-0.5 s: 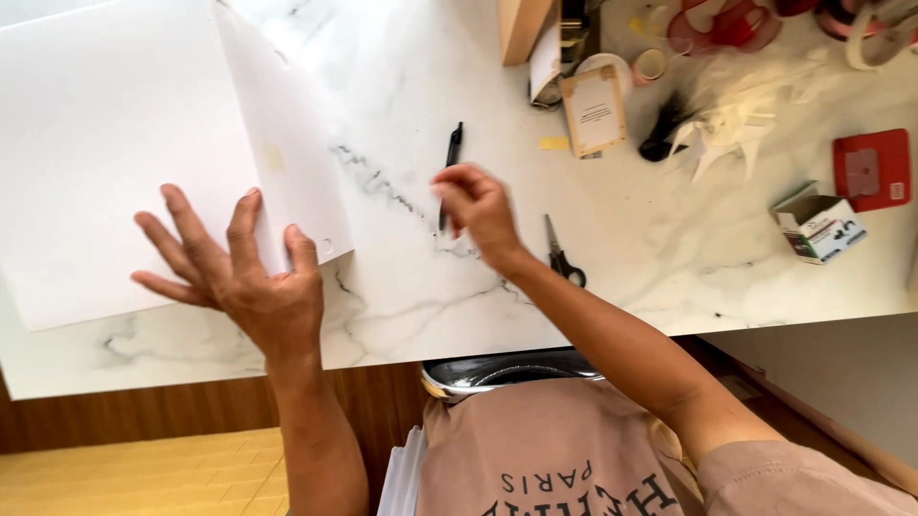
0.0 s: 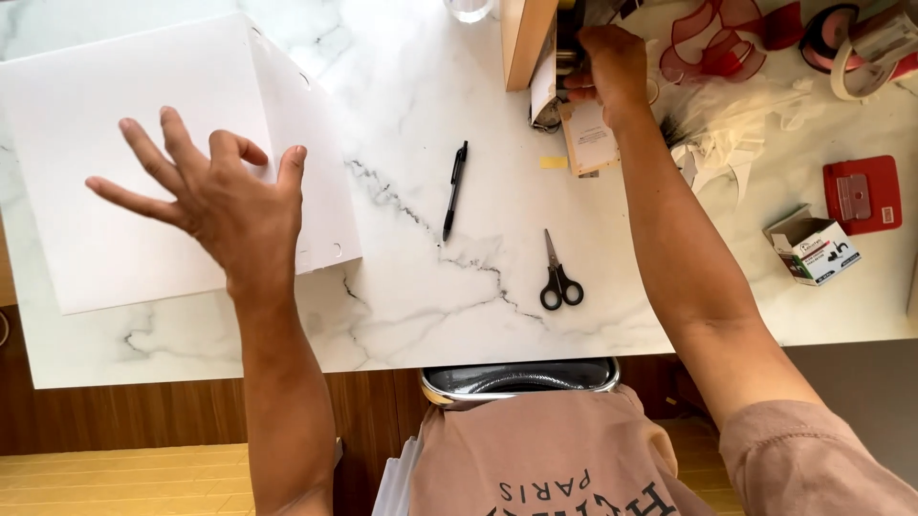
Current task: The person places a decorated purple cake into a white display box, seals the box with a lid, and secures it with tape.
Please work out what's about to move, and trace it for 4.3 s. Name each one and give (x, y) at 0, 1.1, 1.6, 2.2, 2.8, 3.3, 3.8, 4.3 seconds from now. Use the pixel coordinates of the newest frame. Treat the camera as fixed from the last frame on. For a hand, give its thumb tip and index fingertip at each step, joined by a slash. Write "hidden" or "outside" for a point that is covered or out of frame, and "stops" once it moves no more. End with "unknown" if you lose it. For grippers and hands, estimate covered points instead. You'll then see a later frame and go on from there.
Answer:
small piece of clear tape: hidden hidden (554, 88) (563, 236) (540, 297) (532, 302) (529, 302) (525, 299)
left hand: (290, 164)/(264, 172) (216, 254)/(206, 263) (293, 266)/(279, 266) (512, 274)/(496, 245) (534, 315)/(534, 281) (528, 316)/(527, 296) (526, 313)/(528, 299) (520, 311)/(523, 295)
right hand: (589, 32)/(578, 31) (556, 66)/(561, 68) (563, 72)/(561, 67) (566, 221)/(586, 151) (548, 301)/(572, 204) (540, 311)/(558, 215) (534, 309)/(550, 215) (529, 307)/(538, 217)

